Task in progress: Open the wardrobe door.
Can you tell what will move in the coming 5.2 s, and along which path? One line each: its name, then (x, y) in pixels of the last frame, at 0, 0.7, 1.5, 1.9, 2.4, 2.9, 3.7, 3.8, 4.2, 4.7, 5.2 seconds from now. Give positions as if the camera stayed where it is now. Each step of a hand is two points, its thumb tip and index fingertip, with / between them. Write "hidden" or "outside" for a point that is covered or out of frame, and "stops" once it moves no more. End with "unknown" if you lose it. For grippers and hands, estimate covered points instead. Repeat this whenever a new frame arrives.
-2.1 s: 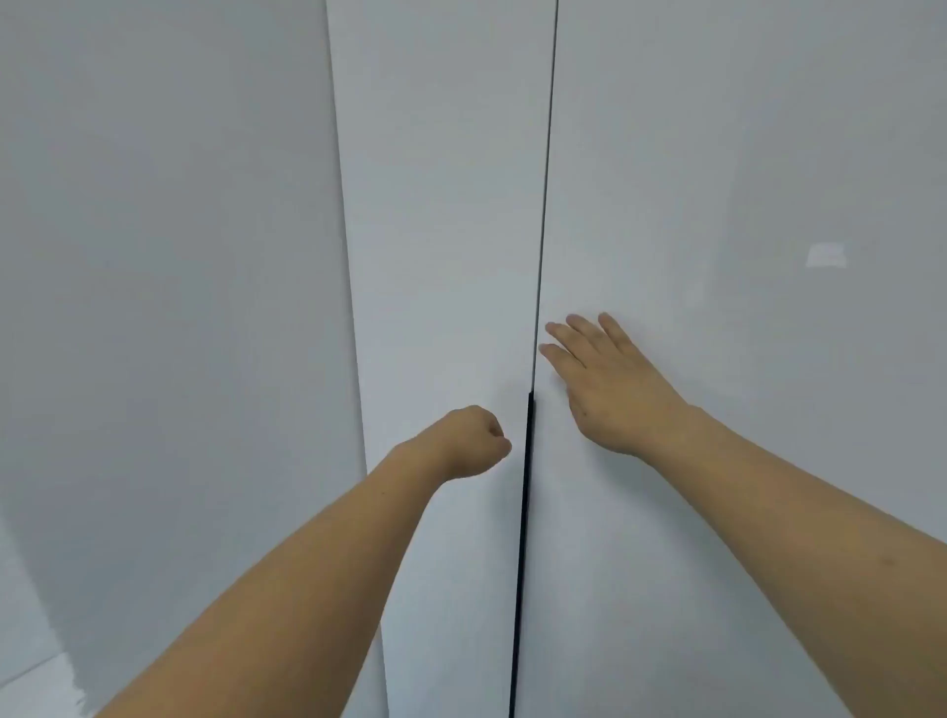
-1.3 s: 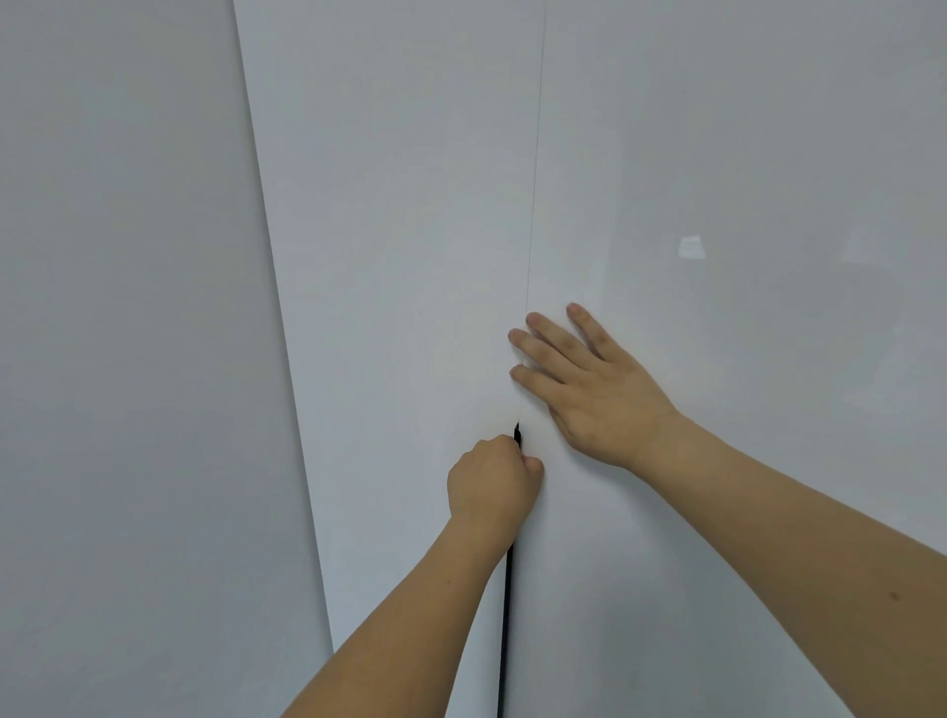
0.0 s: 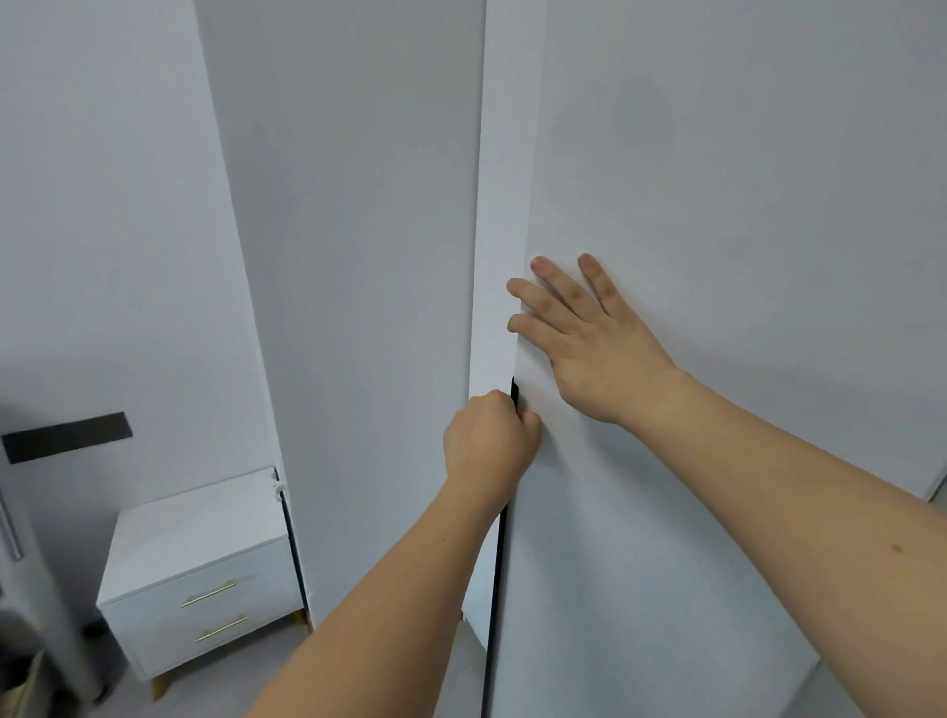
white wardrobe door with black handle: (710, 400) (819, 559) outside outside hidden hidden hidden hidden hidden hidden hidden
plain white wardrobe door: (493, 333) (493, 333) (493, 333) (493, 333) (493, 333) (493, 333) (535, 269) (535, 274) (513, 278) (428, 292) (358, 276)
left hand: (510, 416)/(502, 431) (532, 517)/(524, 550) outside (409, 605)/(391, 565) (345, 441)/(345, 406) (479, 357)/(493, 326) (583, 378)/(612, 354) (580, 385)/(609, 362) (560, 370)/(553, 383) (452, 335)/(443, 340) (354, 318)/(336, 328)
right hand: (564, 336)/(515, 307) (589, 413)/(531, 370) (820, 598)/(772, 540) (487, 408)/(450, 301) (409, 335)/(422, 284) (597, 243)/(639, 227) (619, 219)/(609, 234) (620, 221)/(611, 239) (571, 219)/(575, 248) (457, 239)/(458, 236) (343, 228)/(362, 185)

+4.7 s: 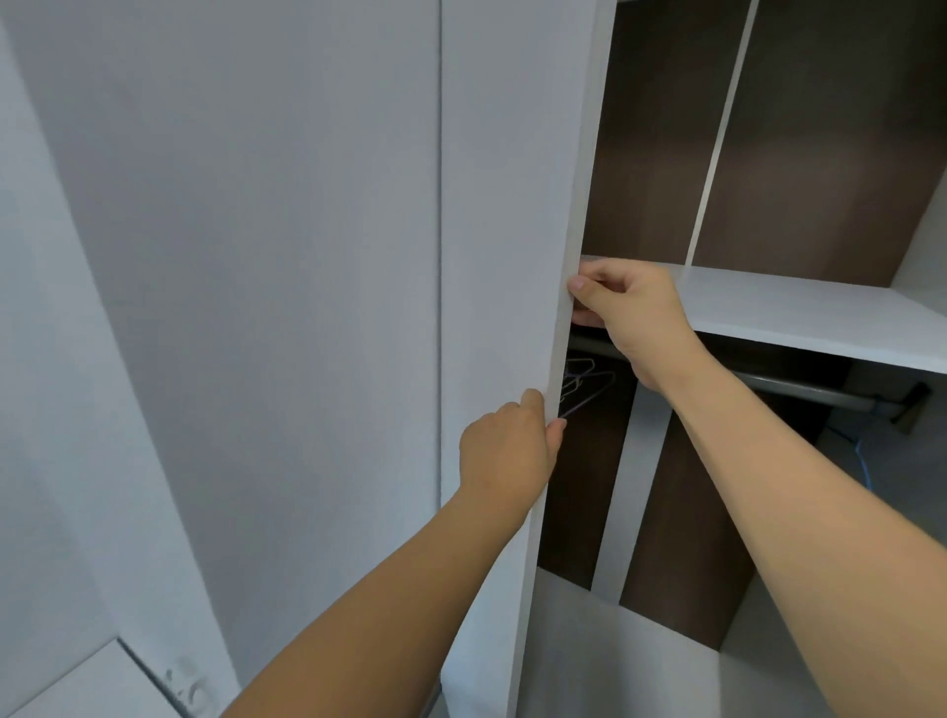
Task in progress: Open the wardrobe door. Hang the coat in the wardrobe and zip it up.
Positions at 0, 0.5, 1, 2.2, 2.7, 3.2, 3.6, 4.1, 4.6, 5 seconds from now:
plain white wardrobe door: (503, 355) (415, 351) (380, 341) (363, 375) stops
left hand: (561, 411)/(533, 418) (383, 416)/(367, 443) (273, 399)/(273, 412) outside unknown
right hand: (576, 280)/(560, 273) (372, 278)/(388, 201) (308, 321)/(306, 240) outside unknown

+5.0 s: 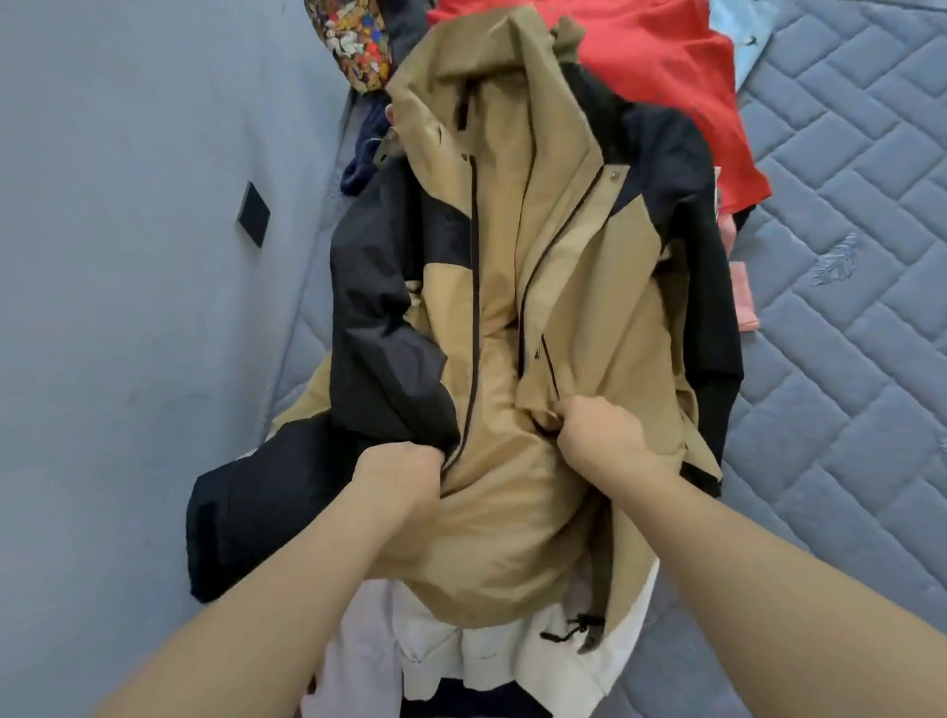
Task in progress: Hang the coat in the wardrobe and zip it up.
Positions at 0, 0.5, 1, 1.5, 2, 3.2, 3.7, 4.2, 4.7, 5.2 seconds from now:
tan and black coat: (496, 340) (510, 403) (575, 410) outside hidden hidden hidden hidden hidden hidden
left hand: (428, 477)/(433, 471) (474, 338)/(401, 292) (542, 340)/(558, 336) unknown
right hand: (577, 422)/(564, 424) (526, 317)/(572, 309) (772, 292)/(730, 300) unknown

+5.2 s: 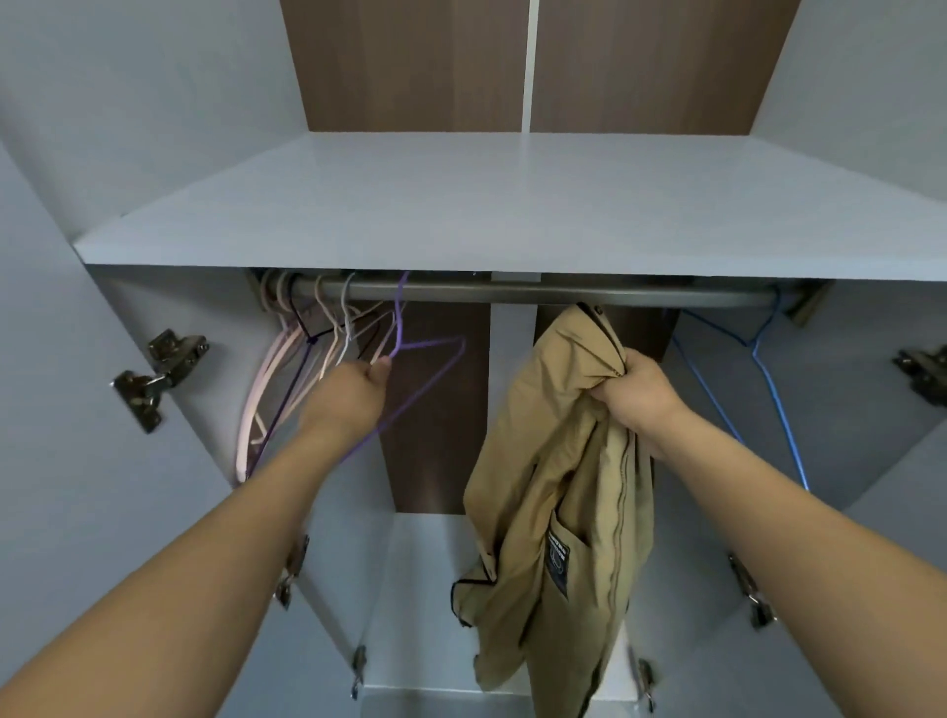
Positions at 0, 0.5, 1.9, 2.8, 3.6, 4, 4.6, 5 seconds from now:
tan and black coat: (562, 503) (569, 545) (568, 541) (555, 604) (541, 560) (552, 520) (500, 539) (429, 494)
purple clothes hanger: (397, 378) (398, 527) (510, 451) (556, 461) (513, 414) (484, 412) (471, 384) (403, 346)
left hand: (382, 352)/(372, 393) (359, 503)/(316, 591) (453, 467)/(445, 453) (382, 432)/(397, 451) (456, 437)/(457, 458) (361, 419)/(389, 413) (445, 401)/(443, 419) (375, 386)/(387, 371)
right hand: (586, 376)/(584, 364) (561, 363)/(559, 382) (561, 383)/(555, 383) (628, 439)/(601, 420) (570, 368)/(567, 383) (559, 387)/(564, 387) (509, 375)/(506, 368) (449, 359)/(454, 381)

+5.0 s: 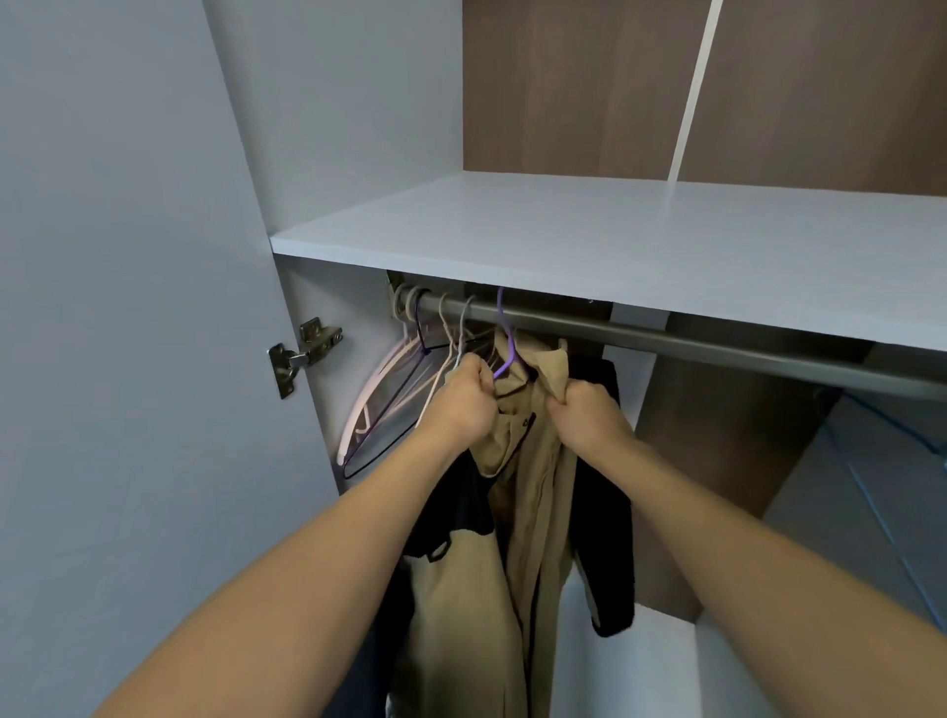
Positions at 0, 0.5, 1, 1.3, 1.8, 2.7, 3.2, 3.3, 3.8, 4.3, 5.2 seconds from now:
tan and black coat: (503, 526) (499, 501) (493, 515) (486, 500) (465, 515) (492, 544) (495, 559) (497, 555) (498, 555) (499, 580) (499, 603)
purple clothes hanger: (506, 370) (517, 385) (521, 424) hidden hidden hidden hidden hidden hidden hidden hidden
left hand: (473, 403)/(487, 392) (497, 387)/(498, 391) (532, 465)/(499, 426) (512, 534)/(497, 501) (500, 619)/(491, 581) (518, 625)/(518, 635) (529, 639)/(527, 652) (526, 643)/(529, 649) (504, 655)/(502, 655) (508, 670)/(497, 674) (519, 665)/(516, 650)
right hand: (550, 392)/(551, 416) (547, 417)/(556, 411) (534, 471)/(546, 457) (514, 525)/(517, 507) (530, 570)/(525, 570) (545, 641)/(544, 641) (542, 661)/(539, 655) (546, 658)/(545, 647) (541, 661)/(541, 652) (547, 678)/(545, 667) (529, 673)/(528, 667)

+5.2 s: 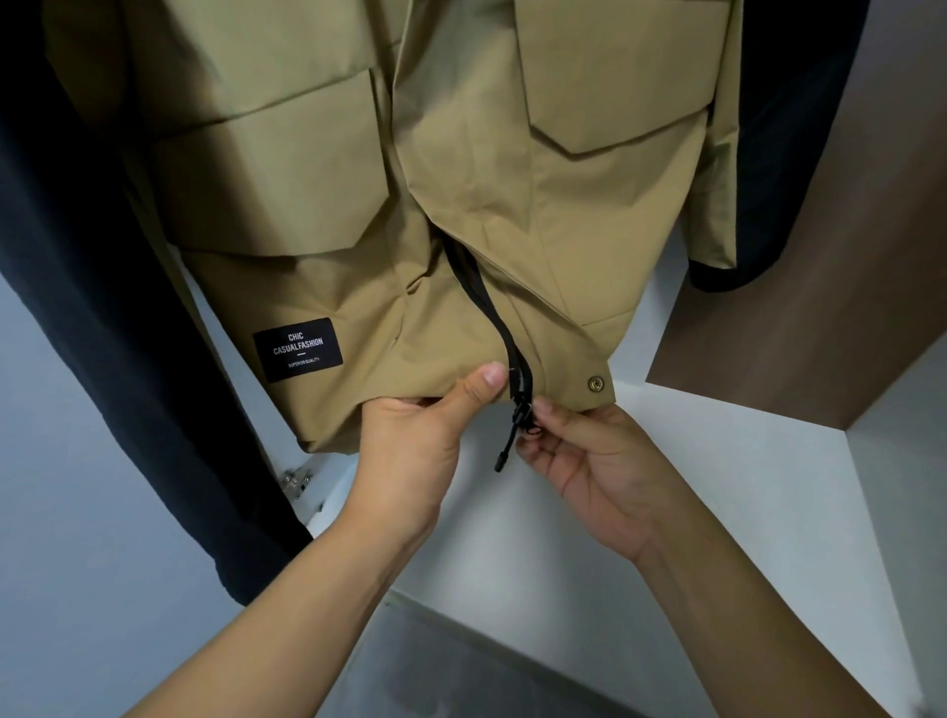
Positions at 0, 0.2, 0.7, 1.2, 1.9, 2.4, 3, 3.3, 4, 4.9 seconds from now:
tan and black coat: (429, 178) (437, 180) (435, 177) (440, 177) (436, 181) (434, 178) (436, 174) (423, 175) (460, 134) (422, 38)
left hand: (496, 371)/(489, 342) (497, 371)/(491, 350) (506, 381)/(501, 359) (507, 394)/(508, 396) (523, 421)/(480, 437) (502, 392)/(495, 402) (510, 370)/(510, 383) (465, 327)/(463, 332) (536, 271)/(522, 277) (549, 248)/(545, 271)
right hand: (528, 403)/(522, 385) (528, 402)/(522, 382) (534, 394)/(526, 370) (542, 398)/(533, 379) (539, 392)/(542, 385) (544, 404)/(547, 392) (528, 422)/(527, 369) (534, 443)/(538, 390) (610, 378)/(600, 386) (610, 359)/(601, 386)

